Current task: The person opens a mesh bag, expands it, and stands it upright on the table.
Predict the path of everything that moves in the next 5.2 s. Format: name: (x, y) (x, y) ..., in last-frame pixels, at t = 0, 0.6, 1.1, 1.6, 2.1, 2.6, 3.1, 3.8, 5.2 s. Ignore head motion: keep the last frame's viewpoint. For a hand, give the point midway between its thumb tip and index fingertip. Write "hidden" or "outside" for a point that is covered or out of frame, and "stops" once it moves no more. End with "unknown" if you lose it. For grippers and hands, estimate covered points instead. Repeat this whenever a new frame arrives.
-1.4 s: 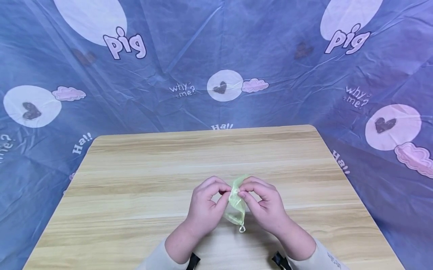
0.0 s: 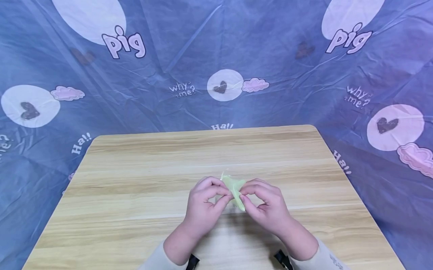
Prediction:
light green mesh drawstring bag: (235, 192) (232, 194) (231, 195) (234, 204) (233, 210) (236, 205) (229, 205) (226, 208) (224, 207)
left hand: (236, 197) (235, 194) (234, 194) (235, 194) (228, 189) (231, 194) (230, 193) (223, 191) (226, 196)

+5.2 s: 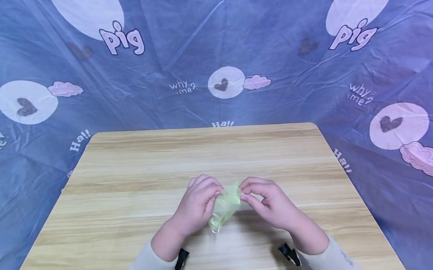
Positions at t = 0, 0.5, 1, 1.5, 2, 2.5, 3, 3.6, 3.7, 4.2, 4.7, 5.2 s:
light green mesh drawstring bag: (226, 205) (231, 201) (230, 209) (231, 211) (230, 212) (229, 212) (228, 210) (233, 198) (233, 196) (227, 188) (221, 186) (224, 180)
right hand: (244, 202) (246, 202) (244, 201) (250, 205) (250, 206) (244, 197) (244, 201) (247, 194) (247, 194) (250, 194) (244, 196) (248, 198)

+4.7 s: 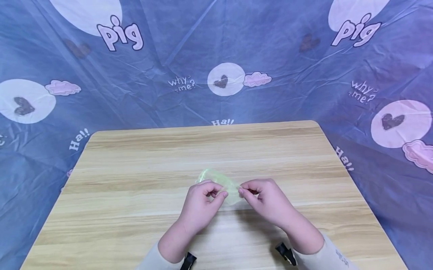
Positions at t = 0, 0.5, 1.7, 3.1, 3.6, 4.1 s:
light green mesh drawstring bag: (219, 184) (222, 177) (233, 164) (229, 167) (229, 169) (229, 171)
left hand: (230, 196) (227, 200) (224, 189) (217, 189) (218, 196) (214, 199)
right hand: (242, 194) (246, 196) (250, 190) (243, 192) (251, 188) (253, 196)

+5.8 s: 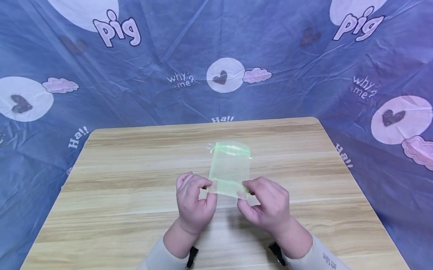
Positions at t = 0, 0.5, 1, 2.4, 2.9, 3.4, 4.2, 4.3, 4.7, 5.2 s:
right hand: (250, 191) (253, 188) (248, 189) (247, 192) (251, 193) (250, 193) (253, 191) (256, 189) (257, 183) (256, 189)

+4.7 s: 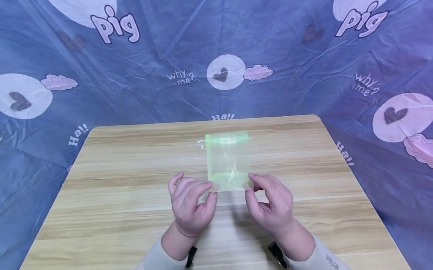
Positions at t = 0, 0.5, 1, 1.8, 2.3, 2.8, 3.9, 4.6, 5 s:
light green mesh drawstring bag: (229, 161) (227, 165) (227, 165) (228, 163) (227, 163) (223, 158) (227, 153) (222, 153) (222, 155)
left hand: (213, 188) (211, 189) (210, 191) (209, 189) (209, 184) (211, 182) (215, 176) (206, 180) (206, 181)
right hand: (256, 182) (255, 188) (252, 192) (256, 195) (252, 189) (250, 184) (254, 171) (249, 178) (250, 180)

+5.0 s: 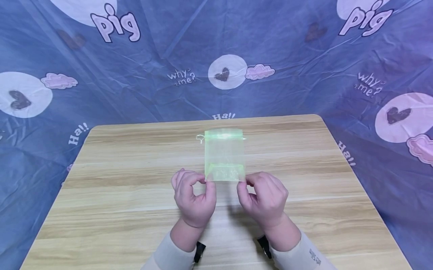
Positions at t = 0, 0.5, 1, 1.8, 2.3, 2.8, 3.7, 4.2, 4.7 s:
light green mesh drawstring bag: (225, 155) (228, 159) (230, 163) (232, 167) (234, 172) (235, 174) (238, 187) (239, 194) (239, 194)
left hand: (208, 182) (209, 183) (211, 188) (217, 180) (224, 174) (227, 178) (229, 189) (231, 193) (231, 193)
right hand: (253, 181) (250, 187) (255, 141) (248, 151) (241, 162) (242, 176) (245, 187) (247, 196) (247, 198)

